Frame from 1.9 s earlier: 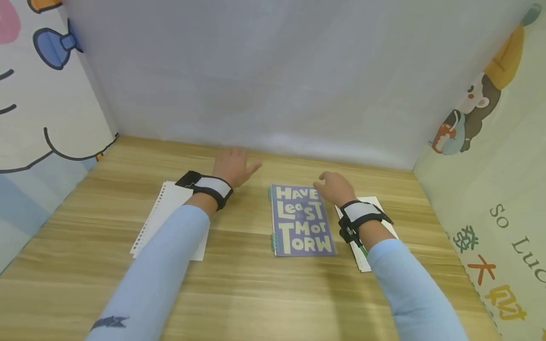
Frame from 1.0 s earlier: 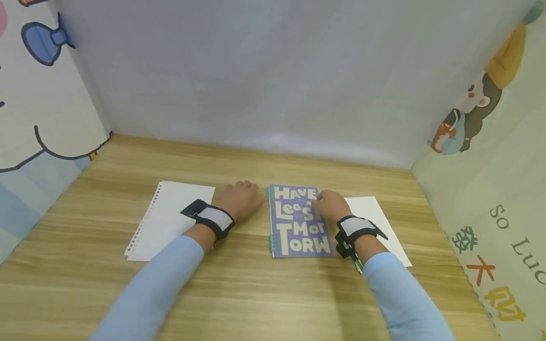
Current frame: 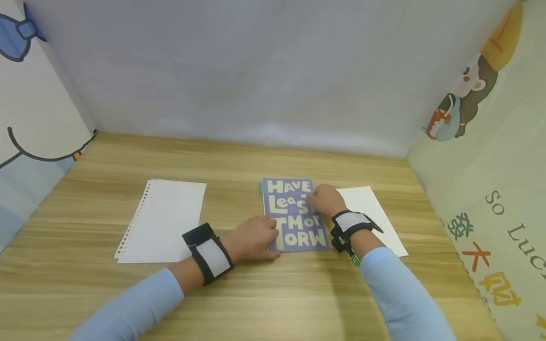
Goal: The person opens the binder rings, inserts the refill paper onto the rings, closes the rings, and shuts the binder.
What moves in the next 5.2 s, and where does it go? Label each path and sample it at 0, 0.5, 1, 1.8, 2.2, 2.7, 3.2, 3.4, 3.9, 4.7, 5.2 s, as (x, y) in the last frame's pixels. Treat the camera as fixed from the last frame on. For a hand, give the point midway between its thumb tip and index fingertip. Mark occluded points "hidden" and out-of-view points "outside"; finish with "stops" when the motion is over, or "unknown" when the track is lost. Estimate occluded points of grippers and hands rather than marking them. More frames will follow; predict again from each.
purple ring binder notebook: (294, 215) (294, 214) (295, 212) (294, 210) (290, 208) (280, 213) (266, 212) (265, 213) (264, 217) (268, 233) (268, 234)
left hand: (272, 243) (270, 243) (272, 239) (272, 234) (272, 211) (251, 176) (224, 182) (215, 190) (205, 204) (205, 230) (222, 211)
right hand: (306, 199) (308, 198) (313, 196) (311, 197) (301, 182) (270, 189) (284, 200) (285, 209) (291, 217) (294, 226) (285, 203)

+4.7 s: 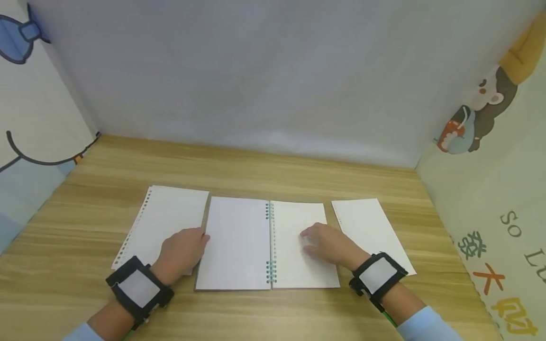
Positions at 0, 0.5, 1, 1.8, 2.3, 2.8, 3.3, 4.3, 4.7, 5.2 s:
left hand: (206, 239) (224, 221) (260, 201) (267, 203) (266, 204) stops
right hand: (298, 238) (289, 214) (273, 201) (270, 202) stops

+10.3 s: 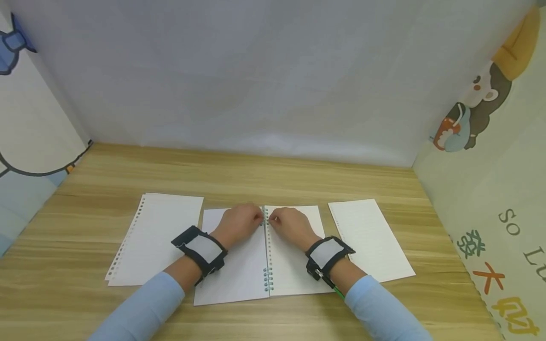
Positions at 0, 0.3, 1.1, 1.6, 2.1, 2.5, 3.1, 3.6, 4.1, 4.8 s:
left hand: (260, 216) (260, 218) (260, 220) (258, 220) (257, 222) (254, 223) (256, 230) (258, 251) (263, 263) (262, 263)
right hand: (267, 217) (266, 218) (265, 218) (266, 218) (266, 219) (268, 220) (269, 227) (268, 248) (269, 261) (268, 262)

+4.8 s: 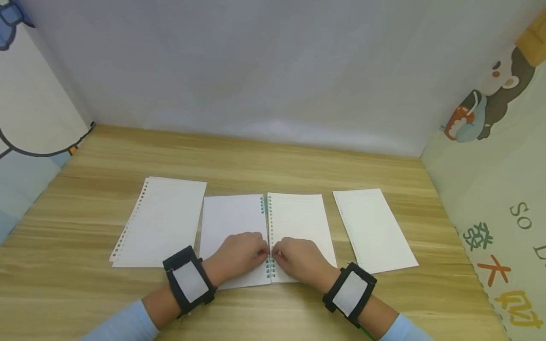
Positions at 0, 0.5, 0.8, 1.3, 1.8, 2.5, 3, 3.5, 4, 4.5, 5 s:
left hand: (265, 251) (264, 251) (264, 251) (264, 256) (264, 256) (261, 256) (262, 259) (262, 260) (261, 261) stops
right hand: (270, 249) (271, 250) (271, 250) (271, 254) (271, 255) (272, 257) (270, 259) (270, 258) (272, 261) stops

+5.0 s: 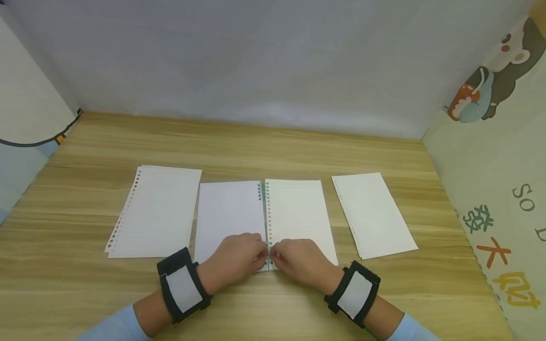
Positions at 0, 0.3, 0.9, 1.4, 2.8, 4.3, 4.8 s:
left hand: (261, 253) (261, 254) (262, 257) (262, 257) (260, 256) (258, 240) (261, 238)
right hand: (269, 252) (270, 253) (269, 256) (269, 255) (268, 256) (267, 237) (264, 237)

